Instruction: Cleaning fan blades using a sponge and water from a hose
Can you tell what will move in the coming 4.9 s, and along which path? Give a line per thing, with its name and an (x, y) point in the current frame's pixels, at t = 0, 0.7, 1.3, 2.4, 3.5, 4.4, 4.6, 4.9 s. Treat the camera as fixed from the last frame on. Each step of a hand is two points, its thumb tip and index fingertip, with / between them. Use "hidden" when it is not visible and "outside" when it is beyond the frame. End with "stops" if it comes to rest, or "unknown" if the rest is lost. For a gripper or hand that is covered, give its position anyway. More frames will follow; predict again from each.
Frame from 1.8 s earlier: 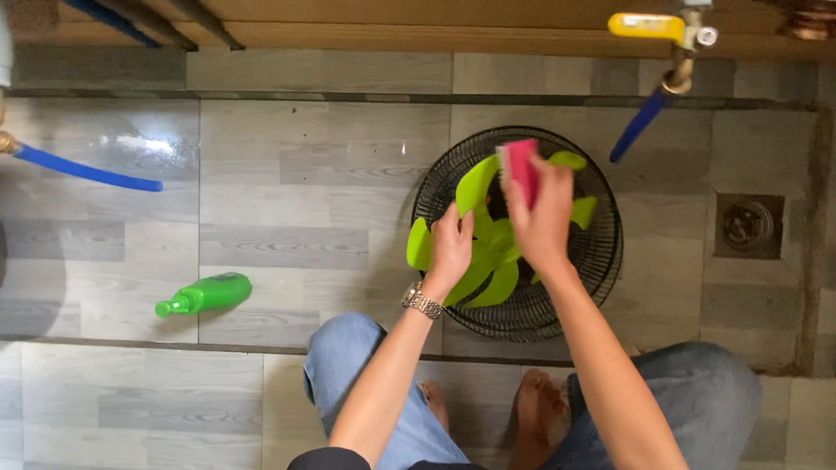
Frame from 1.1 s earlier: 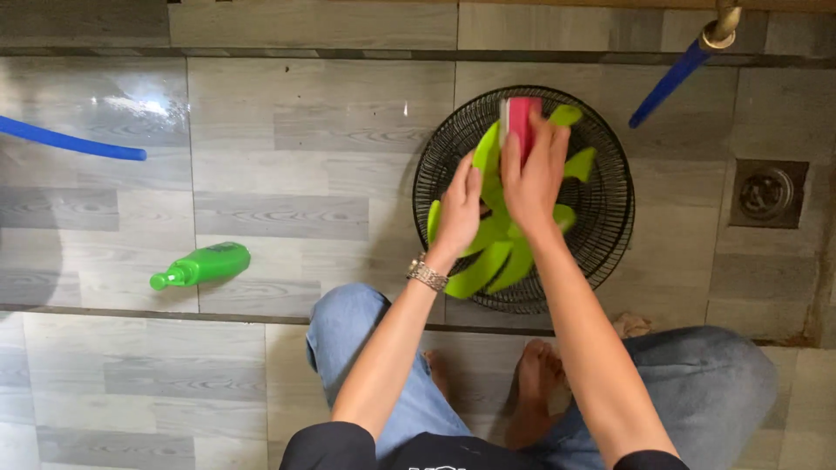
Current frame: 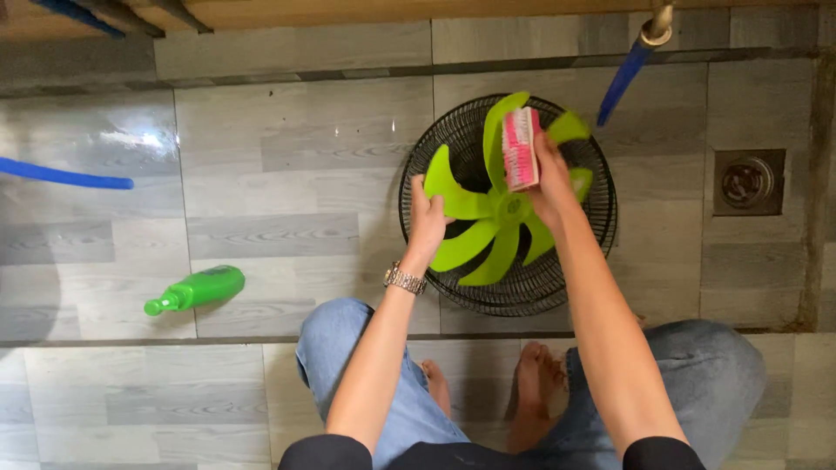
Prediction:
lime green fan blade: (509, 206) (516, 192) (526, 199) (540, 204) (531, 206) (537, 207) (531, 211) (534, 199)
pink scrub brush: (521, 149) (491, 177) (469, 177) (470, 153) (482, 166) (490, 161) (497, 146) (495, 175)
left hand: (439, 194)/(422, 174) (465, 180)/(470, 163) (457, 186)/(463, 168) (470, 191)/(476, 172) (458, 173)/(472, 156) (480, 203)/(481, 161) (479, 207)/(483, 170) (476, 197)/(475, 170)
right hand: (545, 133)/(535, 132) (500, 169)/(499, 145) (469, 173)/(485, 143) (470, 165)/(476, 127) (476, 173)/(488, 138) (487, 170)/(496, 134) (487, 168)/(493, 129) (492, 189)/(501, 149)

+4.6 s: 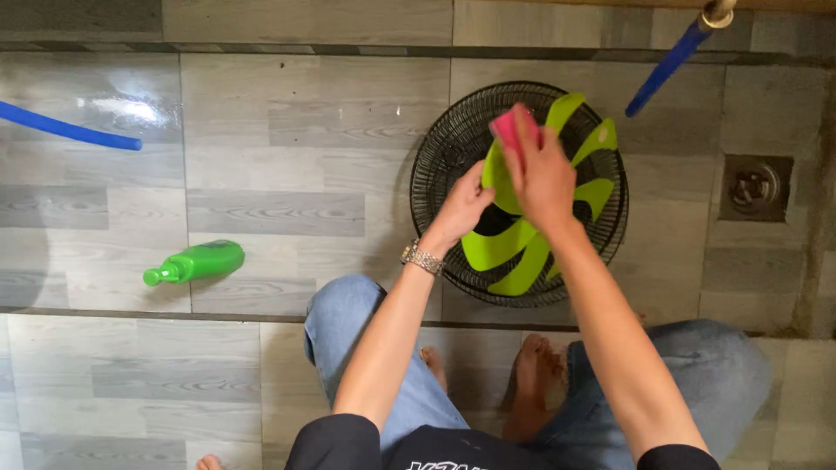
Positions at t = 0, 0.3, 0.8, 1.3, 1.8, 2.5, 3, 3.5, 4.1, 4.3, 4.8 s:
lime green fan blade: (543, 204) (548, 191) (546, 195) (549, 209) (550, 205) (554, 194) (551, 206) (530, 161) (533, 168) (535, 164) (559, 170)
pink scrub brush: (516, 134) (511, 164) (499, 164) (518, 130) (500, 172) (502, 162) (516, 124) (537, 183) (494, 140) (513, 179) (503, 160)
left hand: (491, 197)/(497, 160) (489, 186)/(489, 158) (486, 181)/(488, 153) (494, 188)/(499, 159) (491, 184)/(495, 157) (493, 183)/(497, 155) (491, 186)/(494, 156) (468, 165)/(470, 135) (474, 171)/(473, 140) (468, 175)/(468, 146) (481, 185)/(482, 152)
right hand: (505, 156)/(513, 116) (508, 178)/(519, 138) (495, 173)/(510, 132) (507, 153)/(521, 110) (501, 172)/(516, 134) (501, 168)/(516, 128) (507, 143)/(526, 104) (530, 191)/(544, 159) (491, 154)/(507, 116) (504, 185)/(516, 156) (502, 177)/(519, 147)

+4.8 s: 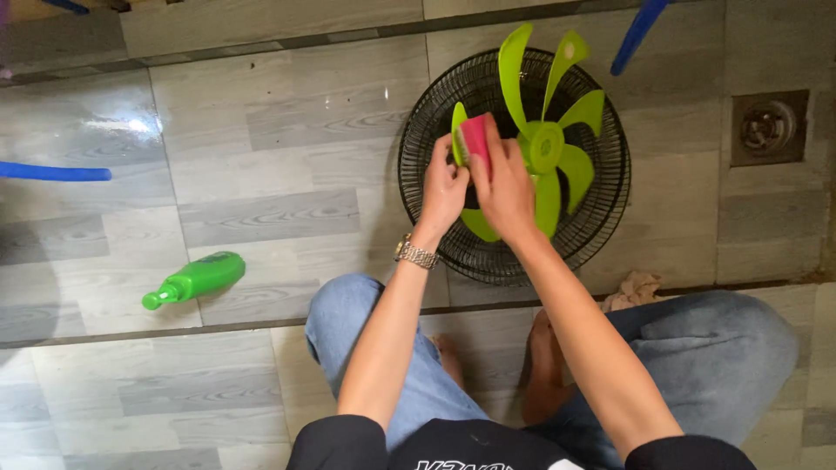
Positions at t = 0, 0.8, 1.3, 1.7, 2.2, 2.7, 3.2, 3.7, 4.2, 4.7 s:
lime green fan blade: (539, 145) (526, 133) (548, 116) (534, 142) (519, 140) (533, 159) (544, 169) (541, 153) (518, 165) (523, 177)
pink scrub brush: (478, 142) (582, 151) (576, 157) (482, 163) (457, 123) (462, 147) (474, 102) (480, 118) (527, 96) (500, 132)
left hand: (460, 171)/(456, 136) (422, 147)/(425, 133) (416, 144)/(423, 136) (426, 145)/(433, 138) (447, 152)/(439, 128) (457, 161)/(455, 132) (465, 168)/(460, 138) (462, 163)/(459, 134) (453, 186)/(442, 137) (482, 162)/(468, 138)
right hand: (479, 161)/(494, 126) (610, 136)/(571, 136) (612, 139)/(565, 138) (496, 151)/(495, 131) (463, 140)/(469, 102) (465, 150)/(470, 108) (470, 124)/(476, 84) (479, 135)/(488, 93) (541, 83)/(531, 81) (513, 120)/(502, 110)

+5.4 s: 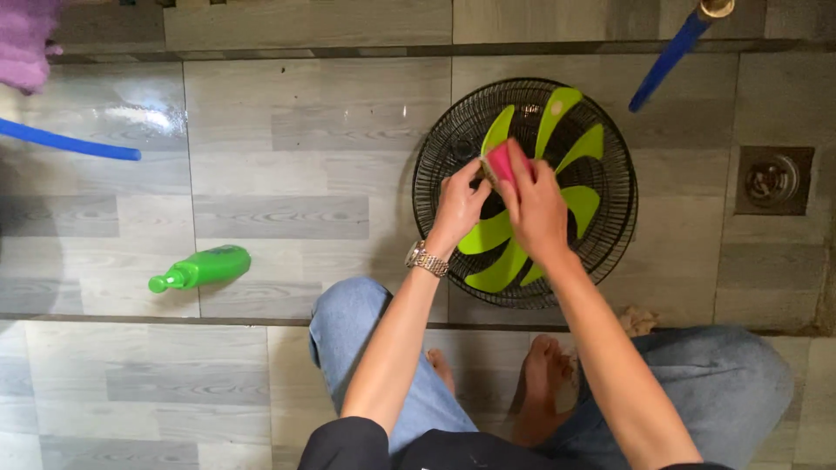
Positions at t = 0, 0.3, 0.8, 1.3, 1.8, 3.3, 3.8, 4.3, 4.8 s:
lime green fan blade: (538, 196) (540, 204) (553, 205) (550, 218) (547, 206) (546, 212) (542, 213) stops
pink scrub brush: (504, 167) (504, 155) (512, 134) (526, 113) (497, 150) (498, 142) (568, 105) (527, 108) (548, 91)
left hand: (491, 176)/(492, 155) (498, 182)/(499, 160) (501, 184)/(503, 164) (508, 190)/(505, 169) (502, 187)/(501, 162) (502, 191)/(507, 162) (500, 186)/(502, 174) (503, 192)/(507, 172) (498, 186)/(497, 168)
right hand: (507, 168)/(516, 132) (504, 158)/(515, 120) (505, 151)/(515, 111) (515, 140)/(526, 103) (501, 152)/(509, 114) (502, 144)/(512, 103) (572, 102)/(588, 62) (516, 131)/(527, 90) (557, 93)/(567, 57)

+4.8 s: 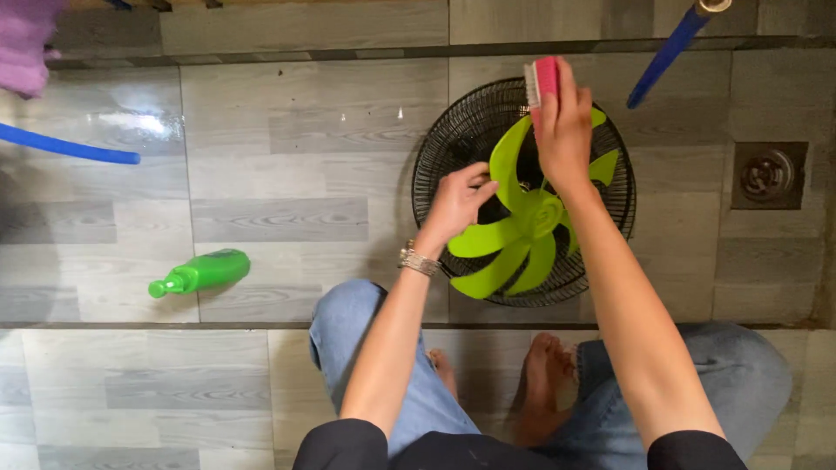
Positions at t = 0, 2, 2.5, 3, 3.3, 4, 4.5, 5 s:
lime green fan blade: (537, 214) (630, 204) (626, 200) (623, 200) (623, 199) (606, 155) (615, 157) (612, 153)
pink scrub brush: (543, 93) (582, 176) (585, 171) (580, 170) (582, 168) (618, 149) (595, 126) (590, 124)
right hand: (553, 94)/(561, 59) (577, 183)/(579, 169) (580, 179)/(579, 165) (574, 177)/(574, 165) (574, 176)/(578, 156) (607, 163)/(633, 131) (612, 117)/(605, 98) (590, 125)/(601, 95)

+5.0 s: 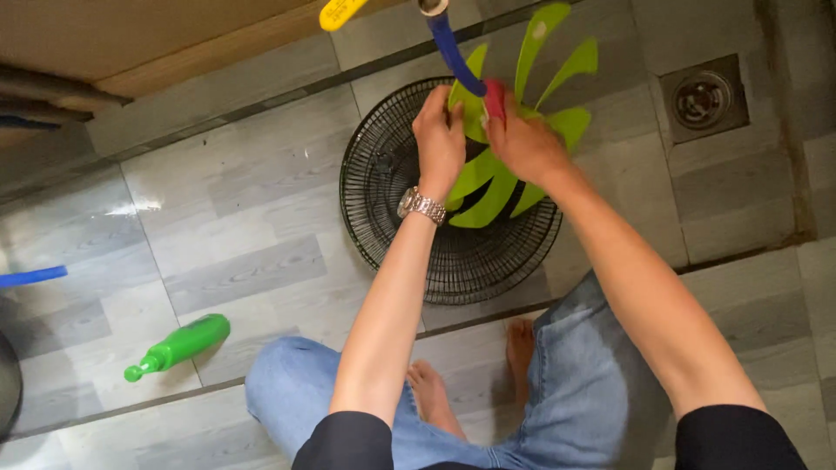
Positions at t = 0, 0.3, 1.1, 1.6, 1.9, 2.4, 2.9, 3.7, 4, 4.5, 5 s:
lime green fan blade: (517, 132) (532, 139) (528, 147) (525, 134) (537, 152) (538, 191) (528, 196) (515, 200) (522, 195) (521, 200) (531, 181)
pink scrub brush: (495, 107) (496, 102) (532, 96) (540, 90) (528, 59) (518, 75) (497, 86) (484, 74) (501, 63) (552, 46) (541, 60)
left hand: (462, 109)/(462, 93) (462, 113)/(462, 102) (462, 110)/(460, 106) (476, 97)/(476, 70) (498, 106)/(496, 98) (485, 122)/(484, 120) (480, 126)/(479, 125) (487, 126)/(487, 116) (489, 123)/(490, 113) (489, 123)/(488, 120) (494, 95)/(493, 98)
right hand: (492, 110)/(499, 75) (497, 92)/(495, 85) (542, 90)/(545, 71) (537, 107)/(543, 79) (526, 94)/(539, 43) (509, 118)/(509, 72) (495, 114)/(503, 74) (501, 93)/(509, 50) (509, 90)/(516, 50) (550, 68)/(574, 30) (553, 70)/(565, 48)

